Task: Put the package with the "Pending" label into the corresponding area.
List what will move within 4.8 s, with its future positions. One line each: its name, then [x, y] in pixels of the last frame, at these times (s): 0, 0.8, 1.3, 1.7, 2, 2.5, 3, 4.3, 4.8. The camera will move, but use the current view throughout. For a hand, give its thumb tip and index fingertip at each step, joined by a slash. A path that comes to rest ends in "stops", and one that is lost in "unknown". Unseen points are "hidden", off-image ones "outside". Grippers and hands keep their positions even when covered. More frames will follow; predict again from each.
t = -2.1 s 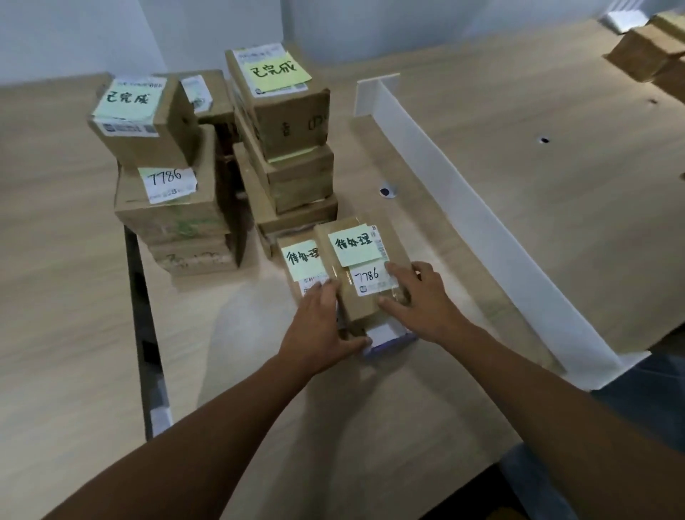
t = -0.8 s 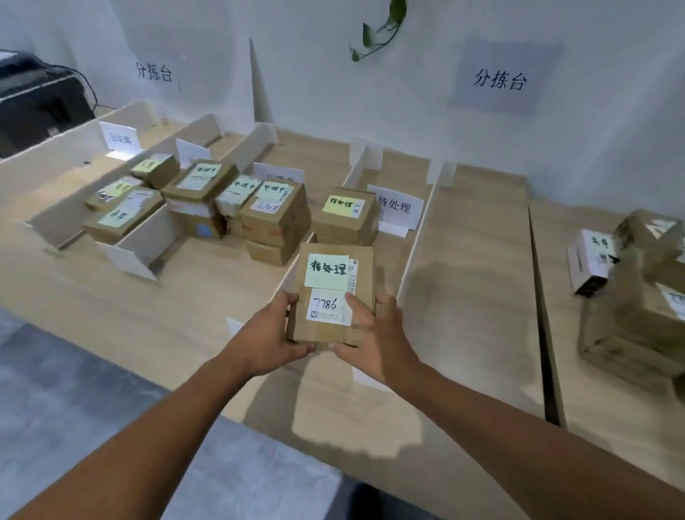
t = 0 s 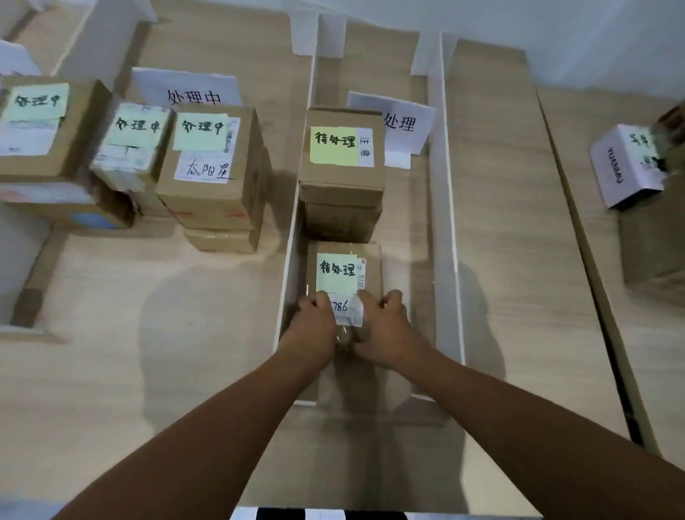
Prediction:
flat brown box with green Pending note and 7786 label: [342, 287] [556, 421] hidden hidden hidden hidden hidden hidden hidden
white and purple box with Pending note: outside outside outside outside outside outside outside [369, 307] [343, 286]
left hand: [328, 338]/[318, 302] outside outside outside outside outside outside [377, 436]/[357, 316] [334, 376]/[326, 292]
right hand: [348, 347]/[358, 294] outside outside outside outside outside outside [396, 388]/[410, 297] [338, 342]/[359, 283]

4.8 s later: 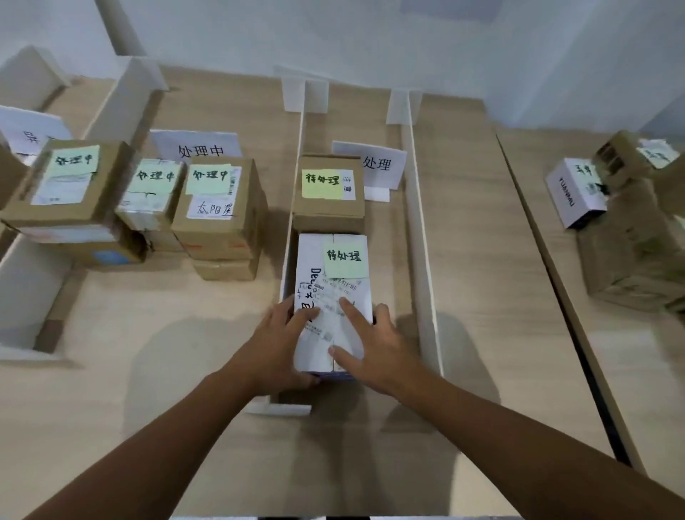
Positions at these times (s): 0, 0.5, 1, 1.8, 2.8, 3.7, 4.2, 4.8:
narrow brown box with green Pending note: outside outside outside outside outside [465, 336] [402, 276] [396, 293]
left hand: [326, 380]/[317, 307] [370, 355]/[355, 284] outside outside outside [501, 410]/[478, 325] [413, 303]/[397, 251] [407, 312]/[396, 271]
right hand: [329, 349]/[345, 297] [381, 353]/[398, 302] outside outside outside [512, 399]/[510, 325] [419, 297]/[428, 257] [409, 311]/[411, 294]

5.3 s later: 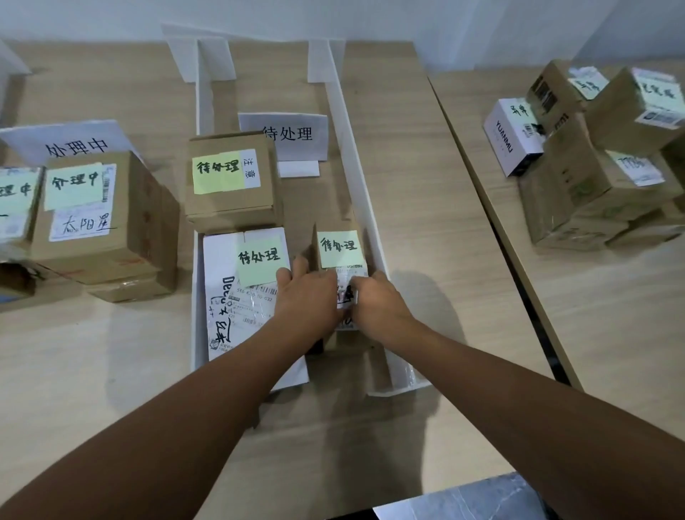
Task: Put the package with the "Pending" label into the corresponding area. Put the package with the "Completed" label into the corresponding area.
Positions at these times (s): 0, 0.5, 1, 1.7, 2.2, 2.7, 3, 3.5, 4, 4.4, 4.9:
small brown box with green Completed note: [637, 111] [637, 111] [637, 111] [637, 111] [637, 111] [653, 100] outside [654, 244] outside outside outside
left hand: [346, 298]/[332, 284] [345, 283]/[328, 242] [540, 281]/[495, 158] outside [674, 154]/[648, 74] [627, 136]/[651, 77] [679, 145]/outside [634, 342]/outside unknown
right hand: [355, 299]/[352, 281] [354, 274]/[354, 251] [672, 282]/[682, 220] outside outside [655, 137]/[684, 82] outside [640, 312]/outside outside outside outside

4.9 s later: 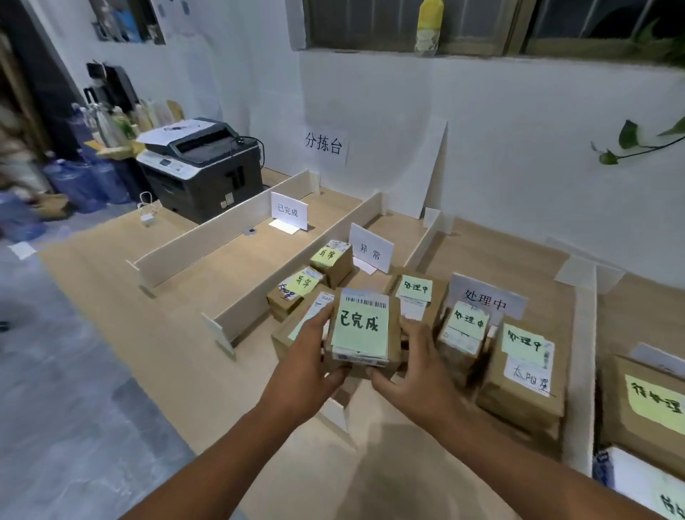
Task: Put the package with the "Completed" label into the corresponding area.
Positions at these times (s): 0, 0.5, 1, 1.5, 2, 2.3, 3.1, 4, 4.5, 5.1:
small brown box with green Completed note: [364, 331] [235, 274] [213, 234] [240, 215] [258, 226] stops
left hand: [351, 368]/[334, 300] [224, 303]/[208, 250] [199, 254]/[196, 213] [224, 229]/[230, 202] [245, 219]/[255, 218] [241, 232]/[250, 217] [242, 305]/[316, 263] unknown
right hand: [367, 370]/[394, 317] [233, 301]/[250, 260] [205, 251]/[227, 223] [231, 227]/[251, 212] [251, 239]/[268, 228] [245, 235]/[267, 218] [243, 341]/[305, 330] unknown

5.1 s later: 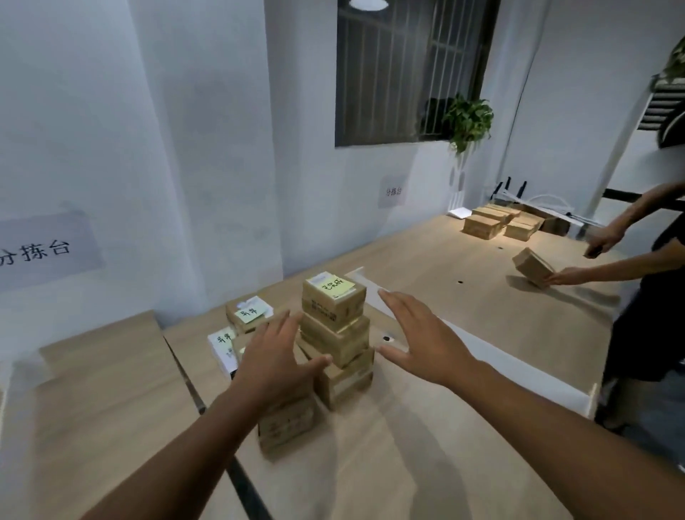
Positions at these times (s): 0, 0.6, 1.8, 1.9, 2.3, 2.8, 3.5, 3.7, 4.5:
left hand: [331, 356]/[302, 308] [347, 313]/[321, 282] unknown
right hand: [373, 345]/[384, 289] [348, 313]/[343, 280] unknown

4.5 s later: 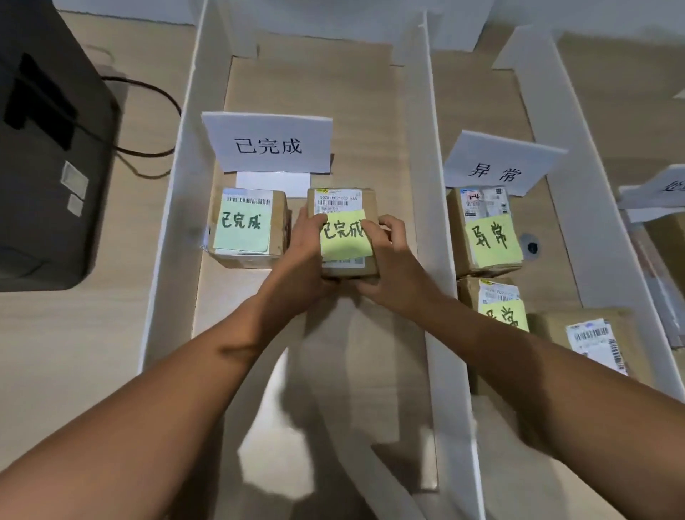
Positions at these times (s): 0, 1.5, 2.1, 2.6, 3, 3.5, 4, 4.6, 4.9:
brown box with yellow Completed note and black print: [342, 232] hidden hidden hidden hidden hidden hidden outside outside

